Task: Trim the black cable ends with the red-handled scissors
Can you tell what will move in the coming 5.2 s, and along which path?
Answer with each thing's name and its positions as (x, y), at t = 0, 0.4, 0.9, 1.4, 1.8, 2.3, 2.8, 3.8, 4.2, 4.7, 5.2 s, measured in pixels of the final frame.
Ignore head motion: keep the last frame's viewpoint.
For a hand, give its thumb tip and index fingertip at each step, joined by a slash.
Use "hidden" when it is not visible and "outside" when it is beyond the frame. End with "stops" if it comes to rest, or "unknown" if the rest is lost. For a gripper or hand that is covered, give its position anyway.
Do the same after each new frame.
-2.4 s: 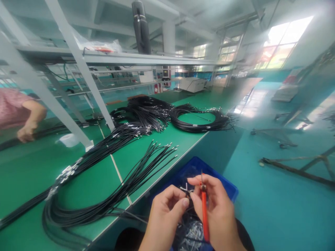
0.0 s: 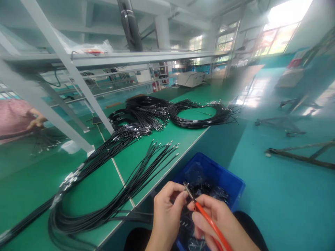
red-handled scissors: (203, 213) (205, 212) (214, 198) (213, 197) (206, 212) (206, 210) (207, 209) (204, 192) (205, 192) (202, 191) (211, 191)
black cable: (185, 191) (185, 186) (193, 198) (191, 192) (185, 191) (185, 193) (185, 193) (187, 196) (187, 196) (187, 196) (190, 194)
left hand: (186, 193)/(188, 196) (186, 189)/(188, 188) (193, 200)/(195, 208) (188, 196)/(190, 203) (186, 195)/(185, 199) (187, 196)/(185, 201) (186, 195)/(183, 200) (190, 199)/(189, 208) stops
right hand: (188, 211)/(190, 211) (196, 227)/(196, 211) (199, 189)/(203, 183) (197, 194)/(203, 181) (205, 219)/(194, 213) (204, 218)/(194, 212) (203, 217)/(196, 213) (187, 192)/(192, 179) (191, 190)/(193, 180) (188, 193)/(191, 180) (193, 192)/(198, 178)

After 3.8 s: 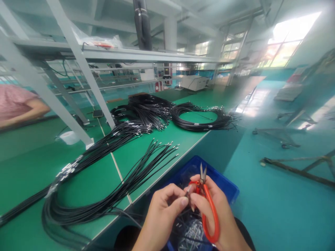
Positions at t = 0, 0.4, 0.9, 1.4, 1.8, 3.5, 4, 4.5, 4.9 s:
red-handled scissors: (205, 193) (206, 193) (203, 192) (211, 193) (231, 190) hidden (211, 193) (208, 193) (199, 198)
left hand: (191, 198)/(189, 207) (191, 197)/(190, 208) (189, 199)/(190, 208) (190, 197)/(190, 206) (179, 193)/(181, 190) unknown
right hand: (188, 191)/(193, 180) (192, 189)/(194, 180) (189, 192)/(192, 180) (193, 192)/(198, 179) (217, 187)/(220, 176) unknown

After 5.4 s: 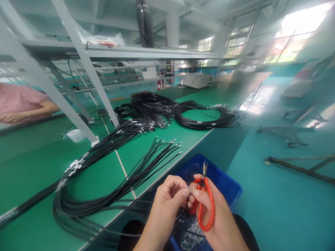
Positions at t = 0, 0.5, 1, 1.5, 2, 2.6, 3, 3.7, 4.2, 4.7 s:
red-handled scissors: (205, 190) (203, 187) (206, 186) (208, 191) (195, 193) (194, 206) (195, 202) (197, 206) (197, 201) (208, 197)
black cable: (189, 192) (188, 188) (187, 190) (186, 188) (186, 191) (179, 182) (183, 183) (183, 183) (184, 184) (186, 184)
left hand: (189, 188)/(188, 192) (178, 189)/(186, 190) (188, 195)/(188, 197) (186, 192)/(184, 194) (188, 193)/(191, 194) (180, 185)/(182, 183) (183, 187)/(186, 187) (183, 186)/(185, 187) (184, 185)/(187, 187) (185, 185)/(188, 187)
right hand: (194, 187)/(197, 179) (193, 183)/(195, 177) (195, 181)/(197, 174) (195, 186)/(201, 175) (191, 190)/(189, 180) (182, 206)/(182, 203) (183, 202)/(183, 200) (189, 205)/(188, 207) (190, 199)/(187, 202) (193, 198)/(198, 188)

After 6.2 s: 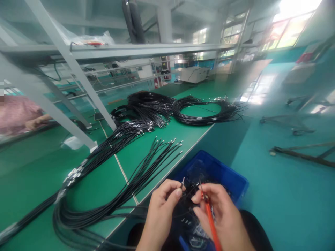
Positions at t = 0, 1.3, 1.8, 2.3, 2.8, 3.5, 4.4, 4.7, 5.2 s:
red-handled scissors: (208, 210) (205, 208) (216, 200) (202, 198) (203, 193) (226, 187) (209, 219) (209, 218) (208, 215)
black cable: (182, 186) (181, 191) (186, 191) (187, 198) (186, 197) (193, 195) (186, 196) stops
left hand: (182, 189)/(186, 193) (182, 191)/(185, 197) (186, 194)/(188, 197) (188, 198)/(190, 207) (186, 198)/(188, 206) (188, 198)/(193, 199) (185, 198)/(188, 202) (185, 200)/(186, 205) (183, 197)/(186, 203)
right hand: (195, 204)/(199, 189) (195, 217)/(194, 209) (199, 207)/(202, 192) (186, 196)/(195, 182) (190, 194)/(191, 180) (214, 181)/(216, 173) (212, 230)/(196, 220) (213, 226)/(197, 218) (207, 225)/(196, 221)

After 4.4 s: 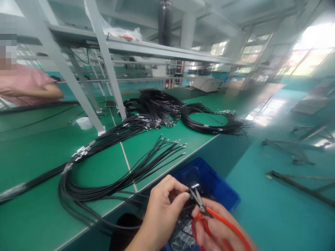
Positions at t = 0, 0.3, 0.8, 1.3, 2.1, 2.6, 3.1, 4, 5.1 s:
red-handled scissors: (208, 214) (208, 214) (207, 211) (237, 200) (227, 195) (225, 195) (215, 198) stops
black cable: hidden hidden hidden hidden (203, 185) (202, 194) (197, 192) (191, 189) (190, 188)
left hand: (187, 192)/(189, 196) (186, 194)/(187, 199) (185, 192)/(187, 197) (165, 188)/(168, 187) (200, 188)/(204, 189) (200, 198)/(201, 204) (205, 196)/(202, 194) (190, 188)/(192, 190) (193, 192)/(190, 197)
right hand: (210, 223)/(194, 213) (212, 220)/(195, 212) (206, 217)/(194, 215) (221, 196)/(223, 186) (213, 186)/(217, 178) (211, 187)/(215, 179) (203, 188)/(206, 183) (202, 188)/(204, 183) (199, 187)/(207, 177)

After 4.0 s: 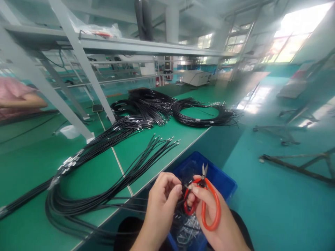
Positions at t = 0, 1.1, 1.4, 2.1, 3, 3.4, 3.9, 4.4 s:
red-handled scissors: (204, 192) (206, 191) (195, 194) (191, 205) (200, 202) (195, 203) (204, 208) (208, 195)
black cable: (184, 187) (183, 186) (184, 187) (177, 181) (181, 181) (183, 184) (186, 182) (192, 191)
left hand: (182, 186)/(185, 188) (186, 189)/(184, 195) (188, 191)/(186, 199) (179, 183)/(178, 184) (183, 184)/(182, 185) (183, 186)/(183, 188) (184, 185)/(187, 188) (190, 193)/(191, 202)
right hand: (195, 184)/(197, 179) (192, 183)/(200, 172) (189, 187)/(191, 176) (177, 214)/(180, 206) (185, 205)/(187, 203) (183, 204)/(185, 204) (190, 209)/(194, 197) (192, 185)/(199, 179)

